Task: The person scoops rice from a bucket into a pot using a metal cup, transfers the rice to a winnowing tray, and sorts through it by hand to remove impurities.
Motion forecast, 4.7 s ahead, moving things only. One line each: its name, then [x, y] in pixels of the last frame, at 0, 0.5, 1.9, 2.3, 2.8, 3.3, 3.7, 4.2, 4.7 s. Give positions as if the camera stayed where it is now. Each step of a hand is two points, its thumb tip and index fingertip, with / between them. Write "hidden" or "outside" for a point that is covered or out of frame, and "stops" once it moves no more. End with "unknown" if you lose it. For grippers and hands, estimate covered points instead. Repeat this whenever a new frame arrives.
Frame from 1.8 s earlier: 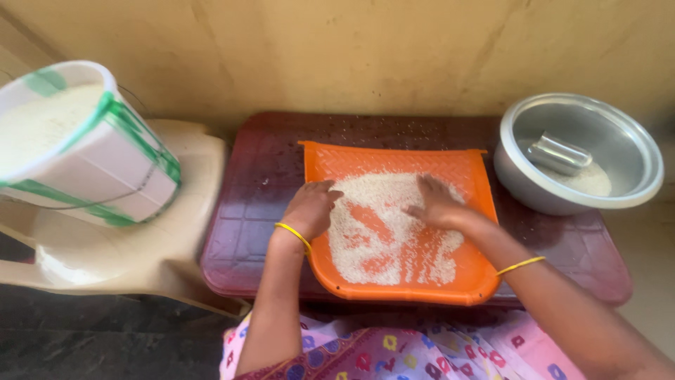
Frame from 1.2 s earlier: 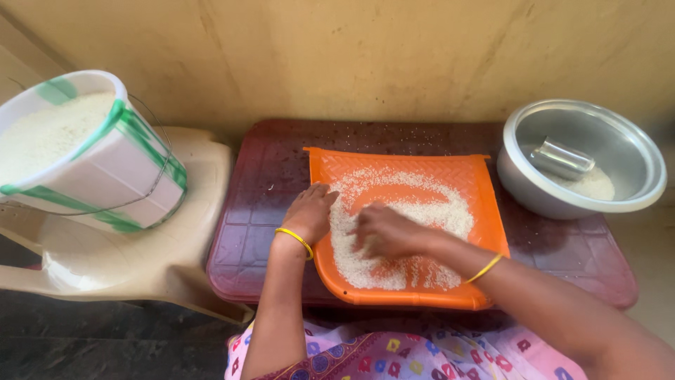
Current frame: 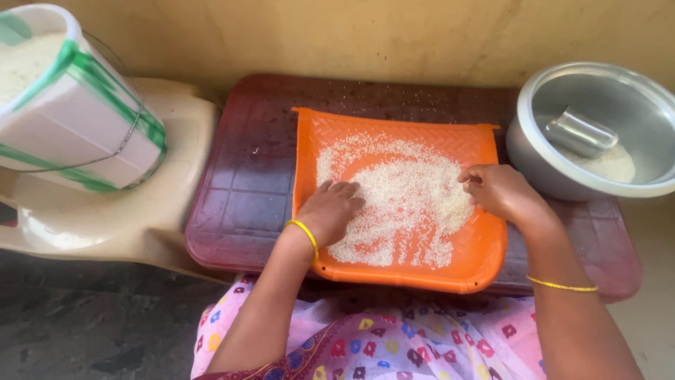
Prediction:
orange plastic winnowing tray: [398, 201] [398, 201] [398, 201] [398, 201] [382, 212] [362, 203] [375, 222] [374, 254] [367, 238]
left hand: [341, 217]/[358, 205] [348, 218]/[363, 207] [332, 200]/[345, 185] [318, 180]/[303, 137] [288, 204]/[293, 185] [230, 174]/[256, 159] [247, 198]/[275, 189] [243, 218]/[273, 201] [233, 200]/[271, 189]
right hand: [469, 187]/[464, 182] [445, 177]/[437, 157] [451, 178]/[446, 167] [506, 180]/[517, 162] [473, 223]/[467, 210] [455, 232]/[443, 223] [487, 223]/[456, 217] [500, 247]/[469, 227] [494, 215]/[461, 204]

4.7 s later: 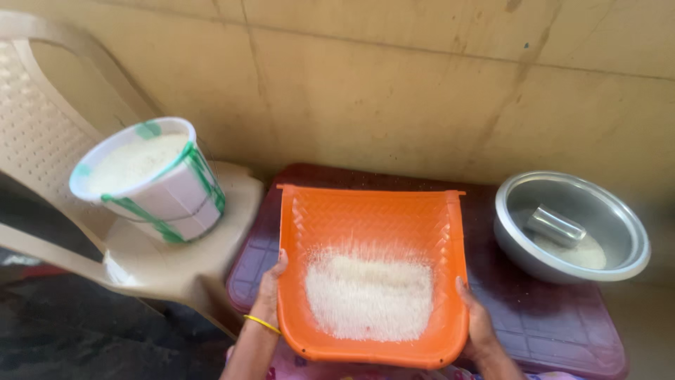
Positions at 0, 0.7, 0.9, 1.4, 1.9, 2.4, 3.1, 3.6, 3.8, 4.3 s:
orange plastic winnowing tray: [372, 277] [378, 233] [392, 163] [384, 233] [378, 273] [379, 279] [374, 264] [366, 284] [369, 231] [370, 248]
left hand: [287, 241]/[310, 238] [281, 219]/[299, 204] [268, 178]/[287, 172] [282, 221]/[308, 214] [293, 244]/[313, 240] [297, 262]/[316, 262] [292, 245]/[313, 247] [283, 262]/[301, 254] [265, 222]/[297, 214] [282, 230]/[306, 227]
right hand: [462, 267]/[442, 260] [482, 242]/[468, 226] [506, 227]/[479, 215] [491, 248]/[474, 233] [476, 284]/[452, 272] [464, 293]/[443, 285] [457, 267]/[439, 265] [460, 268]/[442, 261] [472, 240]/[450, 230] [460, 250]/[441, 244]

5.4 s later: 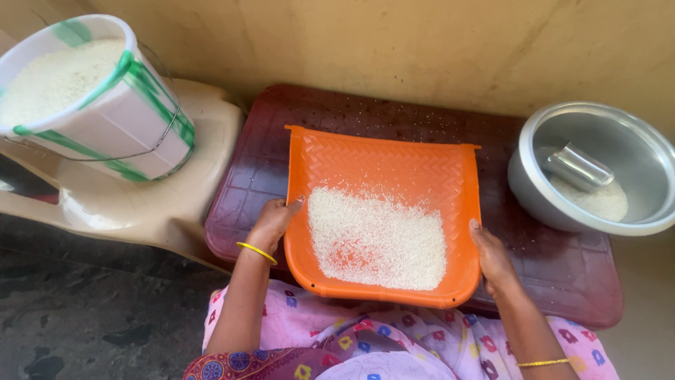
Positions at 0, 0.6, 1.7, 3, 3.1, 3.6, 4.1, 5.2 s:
left hand: [301, 201]/[306, 208] [306, 160]/[298, 142] [323, 184]/[334, 178] [320, 180]/[337, 174] [321, 179]/[337, 174] [322, 176]/[334, 170] [323, 177]/[334, 170] [318, 179]/[336, 172]
right hand: [473, 224]/[457, 222] [487, 205]/[491, 194] [471, 184]/[464, 172] [384, 182]/[382, 174] [394, 180]/[392, 172] [450, 230]/[443, 220] [436, 200]/[423, 190] [418, 251]/[411, 254]

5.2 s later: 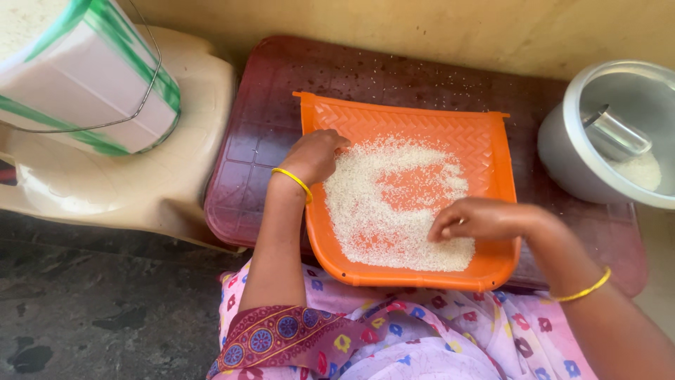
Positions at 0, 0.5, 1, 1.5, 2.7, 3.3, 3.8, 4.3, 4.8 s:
left hand: [325, 156]/[346, 146] [329, 153]/[347, 146] [321, 151]/[344, 127] [320, 155]/[343, 141] [319, 150]/[329, 136] stops
right hand: [444, 239]/[434, 241] [462, 187]/[452, 175] [341, 220]/[327, 214] [448, 154]/[442, 142] [339, 154]/[335, 149] [434, 149]/[434, 146] [390, 177]/[395, 180] [335, 179]/[331, 174] [397, 149]/[402, 149]

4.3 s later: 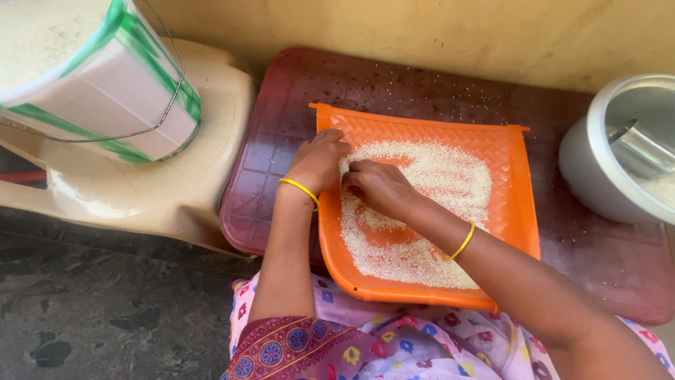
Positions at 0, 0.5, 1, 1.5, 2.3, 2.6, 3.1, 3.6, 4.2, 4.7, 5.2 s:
right hand: [351, 191]/[347, 186] [414, 161]/[418, 161] [436, 205]/[433, 201] [440, 190]/[440, 191] [460, 163]/[462, 173] [412, 196]/[411, 201] [357, 214]/[350, 210] [376, 214]/[368, 209] [464, 192]/[464, 183] [377, 206]/[374, 207] [372, 202]/[371, 201]

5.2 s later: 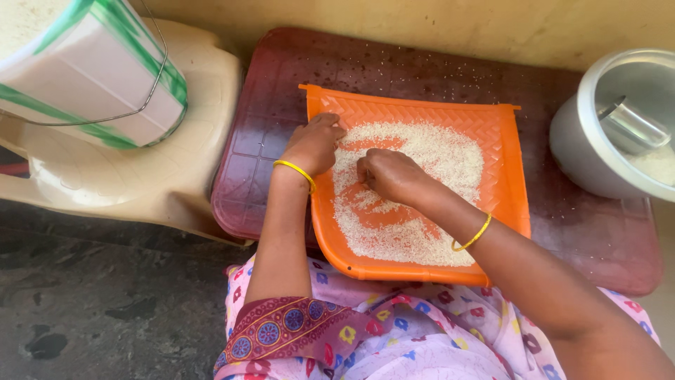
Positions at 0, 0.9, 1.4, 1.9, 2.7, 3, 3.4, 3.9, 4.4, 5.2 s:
right hand: [366, 184]/[365, 184] [444, 163]/[453, 163] [459, 206]/[436, 191] [473, 216]/[450, 207] [446, 248]/[434, 255] [474, 177]/[464, 166] [438, 240]/[422, 243] [468, 165]/[453, 151] [393, 253]/[375, 258] [498, 165]/[488, 156]

